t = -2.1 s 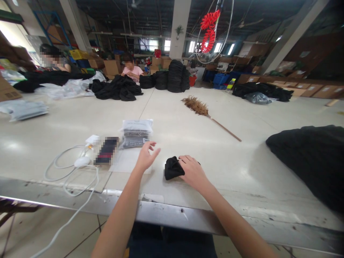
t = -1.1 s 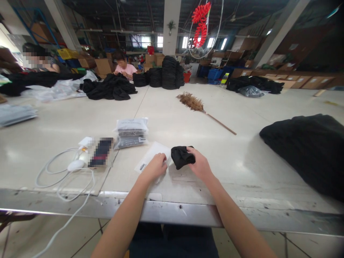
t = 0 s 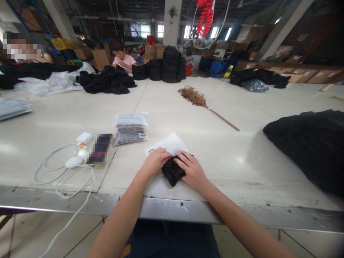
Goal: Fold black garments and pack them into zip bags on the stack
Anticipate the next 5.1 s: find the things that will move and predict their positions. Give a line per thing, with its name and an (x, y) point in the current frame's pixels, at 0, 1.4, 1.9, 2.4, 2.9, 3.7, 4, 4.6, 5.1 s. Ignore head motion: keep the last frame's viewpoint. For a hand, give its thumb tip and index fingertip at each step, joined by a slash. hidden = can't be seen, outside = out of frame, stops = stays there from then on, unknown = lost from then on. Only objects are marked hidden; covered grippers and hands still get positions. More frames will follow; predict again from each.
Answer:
black garment: (175, 170) (180, 157) (178, 156) (174, 150) (173, 146) (174, 151) (173, 154) (180, 155) (172, 150)
frosted zip bag: (168, 147) (175, 140) (176, 140) (171, 139) (167, 143) (172, 142) (171, 142) stops
left hand: (170, 157)/(172, 158) (170, 151)/(171, 157) (171, 150)/(174, 151) (171, 152)/(172, 149) (170, 152)/(172, 152) (164, 152)/(167, 151) (160, 155)/(163, 150) (180, 165)/(184, 157) (176, 155)/(176, 153)
right hand: (180, 169)/(173, 160) (187, 160)/(179, 148) (183, 160)/(180, 147) (175, 157)/(178, 140) (174, 150)/(172, 139) (172, 154)/(169, 147) (175, 156)/(173, 147) (188, 151)/(186, 151) (183, 154)/(182, 156)

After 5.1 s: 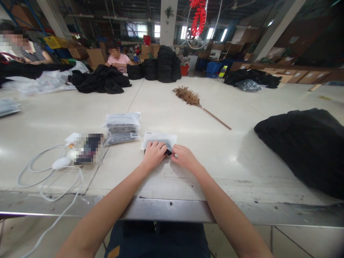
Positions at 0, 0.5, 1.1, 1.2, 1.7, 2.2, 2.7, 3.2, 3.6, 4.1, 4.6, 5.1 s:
black garment: (163, 149) (163, 151) (157, 150) (157, 151) (160, 146) (158, 145) (161, 144) (160, 141) (160, 142) (157, 143) (156, 141) (165, 152)
frosted zip bag: (160, 143) (162, 147) (161, 145) (160, 145) (159, 145) (157, 145) (157, 144) (157, 142) (158, 142) (156, 143) (155, 141) (165, 152)
left hand: (167, 154)/(167, 152) (154, 156)/(151, 144) (143, 150)/(144, 146) (142, 148)/(142, 145) (151, 152)/(152, 147) (143, 150)/(148, 147) (163, 148)/(169, 143) (163, 147)/(170, 141) (159, 161)/(164, 153) (138, 156)/(143, 152) (143, 159)/(148, 163) (145, 150)/(146, 150)
right hand: (174, 154)/(173, 156) (180, 154)/(180, 154) (154, 157)/(153, 147) (154, 158)/(153, 148) (160, 147)/(158, 142) (170, 151)/(165, 148) (173, 150)/(170, 147) (175, 149)/(171, 150) (171, 156)/(163, 146) (156, 159)/(154, 153) (153, 155)/(153, 156) (186, 145)/(186, 147)

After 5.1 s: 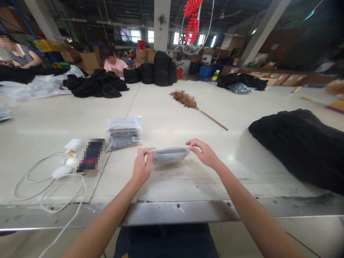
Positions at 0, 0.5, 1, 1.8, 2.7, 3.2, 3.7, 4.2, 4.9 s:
black garment: (170, 155) (171, 159) (168, 159) (169, 159) (166, 156) (155, 158) (134, 158) (131, 157) (127, 157)
frosted zip bag: (170, 155) (171, 159) (167, 159) (168, 159) (166, 156) (155, 158) (134, 158) (131, 157) (127, 157)
left hand: (151, 153)/(151, 154) (155, 147)/(156, 143) (182, 156)/(180, 148) (179, 154)/(175, 146) (155, 151)/(154, 144) (145, 148)/(150, 145) (136, 154)/(137, 146) (128, 154)/(131, 147) (143, 156)/(142, 147)
right hand: (190, 147)/(190, 149) (185, 146)/(185, 147) (184, 148)/(185, 145) (181, 155)/(184, 154) (162, 164)/(166, 148) (146, 167)/(148, 149) (131, 165)/(128, 148) (132, 167)/(132, 147) (162, 157)/(165, 146)

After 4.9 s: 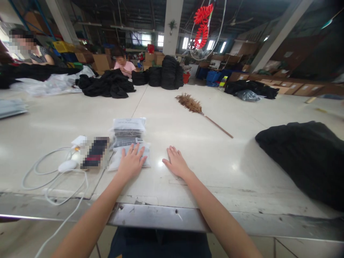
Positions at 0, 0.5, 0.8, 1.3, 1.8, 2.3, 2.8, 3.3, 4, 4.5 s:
black garment: (130, 157) (129, 155) (129, 155) (129, 155) (138, 157) (176, 157) (173, 167) (179, 157) (176, 152) (172, 156)
frosted zip bag: (130, 157) (129, 155) (129, 155) (129, 155) (138, 157) (175, 157) (171, 167) (178, 158) (176, 156) (171, 156)
left hand: (145, 157)/(144, 148) (174, 158)/(174, 148) (175, 158)/(173, 149) (148, 143)/(152, 140) (128, 156)/(131, 154) (185, 154)/(187, 149) (191, 153)/(189, 155) (169, 146)/(168, 147) (172, 164)/(168, 147) (170, 161)/(171, 151)
right hand: (164, 160)/(167, 149) (178, 150)/(186, 143) (179, 150)/(187, 144) (154, 137)/(153, 136) (145, 149)/(148, 150) (189, 154)/(188, 152) (188, 158)/(190, 156) (195, 150)/(197, 152) (194, 150)/(196, 148) (177, 157)/(174, 156)

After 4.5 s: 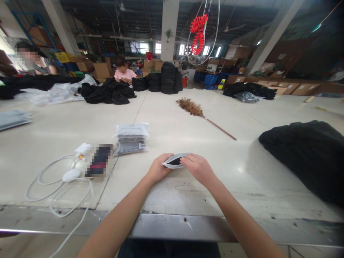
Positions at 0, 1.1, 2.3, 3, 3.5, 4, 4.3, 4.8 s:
black garment: (177, 161) (177, 163) (204, 153) stops
frosted zip bag: (176, 161) (163, 157) (171, 162) (160, 166) (161, 166) (160, 171) (144, 170) (134, 169)
left hand: (175, 167)/(176, 157) (156, 158)/(162, 155) (174, 174)/(173, 161) (163, 179)/(157, 160) (160, 176)/(158, 162) (148, 181)/(150, 179) (123, 167)/(116, 165) (136, 172)/(133, 162)
right hand: (183, 162)/(179, 162) (181, 170)/(181, 162) (179, 165)/(177, 156) (160, 165)/(161, 153) (163, 170)/(164, 158) (176, 183)/(169, 179) (162, 160)/(161, 161) (147, 159)/(147, 150)

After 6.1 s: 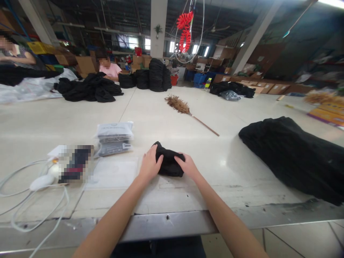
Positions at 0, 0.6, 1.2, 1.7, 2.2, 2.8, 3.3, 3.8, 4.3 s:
black garment: (169, 161) (181, 159) (172, 172) (172, 164) (175, 159) (172, 142) (170, 156) (169, 139) (170, 153)
left hand: (161, 156)/(157, 146) (172, 174)/(173, 162) (155, 142)/(152, 136) (166, 160)/(165, 150) (152, 177)/(156, 176) (150, 121)/(150, 122) (144, 131)/(143, 134) (146, 152)/(148, 154) (154, 151)/(154, 153)
right hand: (176, 155)/(173, 154) (198, 149)/(200, 145) (191, 157)/(194, 150) (199, 151)/(202, 149) (201, 169)/(197, 167) (201, 135)/(194, 128) (194, 144)/(194, 145) (200, 151)/(187, 144) (201, 167)/(191, 156)

